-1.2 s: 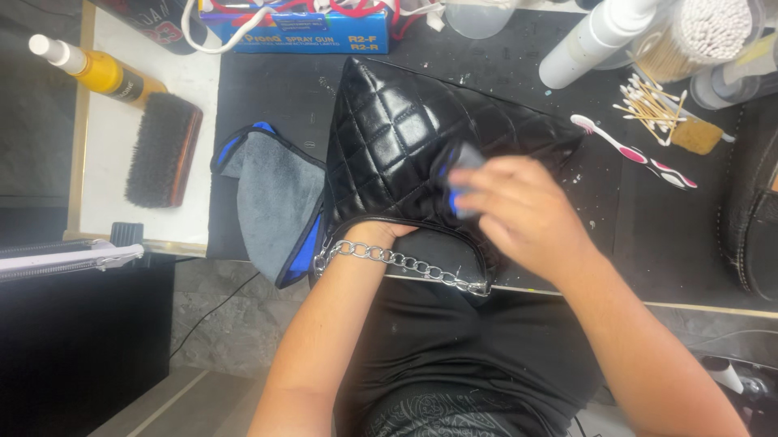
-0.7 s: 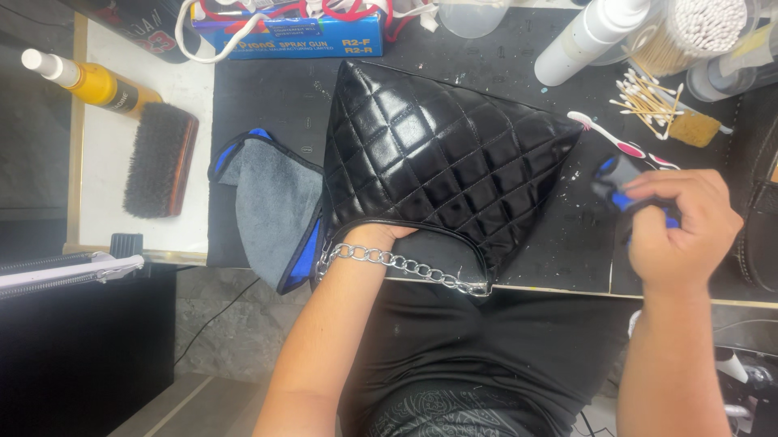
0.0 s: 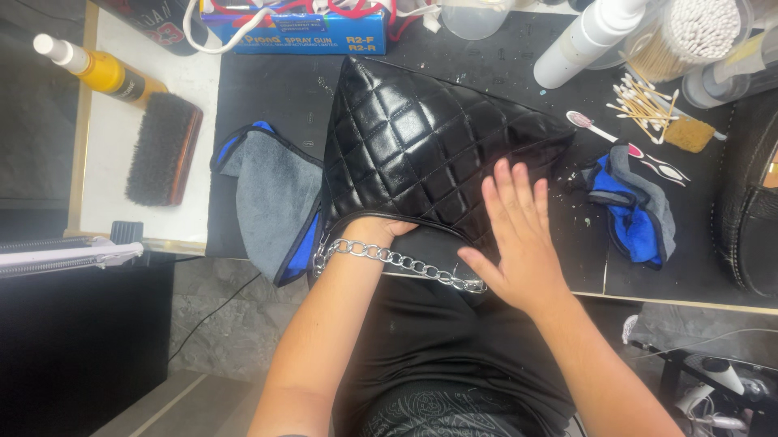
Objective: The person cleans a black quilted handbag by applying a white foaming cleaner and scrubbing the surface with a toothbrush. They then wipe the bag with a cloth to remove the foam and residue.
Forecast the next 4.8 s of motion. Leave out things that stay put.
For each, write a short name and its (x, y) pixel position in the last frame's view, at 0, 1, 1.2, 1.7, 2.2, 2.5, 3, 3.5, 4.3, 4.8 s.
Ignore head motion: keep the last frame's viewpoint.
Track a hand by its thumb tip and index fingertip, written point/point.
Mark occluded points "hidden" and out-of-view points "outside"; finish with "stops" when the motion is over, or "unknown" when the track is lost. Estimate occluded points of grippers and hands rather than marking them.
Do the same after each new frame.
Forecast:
black quilted handbag with silver chain: (428, 152) (400, 192) (417, 177) (428, 163) (414, 166) (413, 152) (438, 172) (439, 179) (433, 180) (419, 179)
left hand: (386, 154)/(415, 145) (440, 214)/(431, 195) (443, 208)/(411, 202) (382, 175)/(384, 130) (153, 96)/(194, 78) (242, 95)/(254, 62) (315, 160)/(326, 135) (372, 199)/(286, 153) (526, 268)/(489, 194) (497, 228)/(433, 165)
right hand: (462, 250)/(490, 179) (495, 194)/(512, 155) (488, 200)/(510, 161) (507, 188)/(515, 156) (518, 188)/(534, 133) (527, 175)/(534, 128) (587, 161)/(549, 115) (557, 188)/(544, 137) (583, 188)/(531, 143) (556, 202)/(524, 150)

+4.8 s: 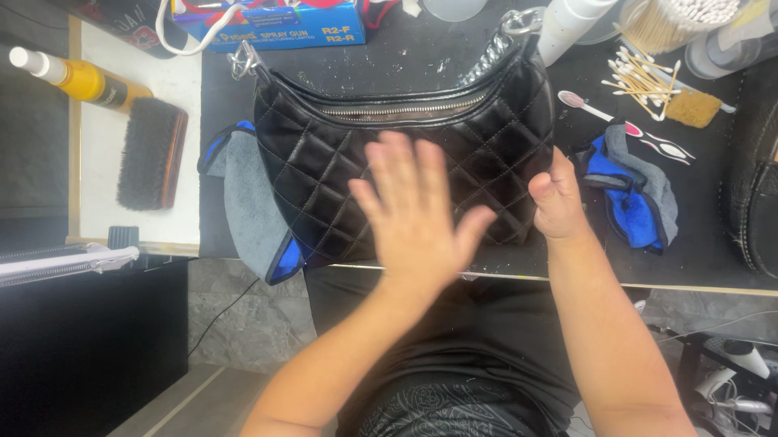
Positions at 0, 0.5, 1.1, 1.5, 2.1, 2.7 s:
black quilted handbag with silver chain: (407, 168) (408, 173) (448, 234) (525, 226) (491, 160) (420, 170)
left hand: (487, 216)/(418, 152) (450, 175)/(398, 115) (289, 274)/(325, 229) (422, 158)/(380, 95) (497, 384)/(511, 361) (541, 250)/(522, 166)
right hand: (547, 186)/(516, 134) (500, 202)/(505, 139) (542, 230)/(547, 177) (634, 226)/(620, 193) (617, 158)/(597, 116) (571, 152)/(528, 115)

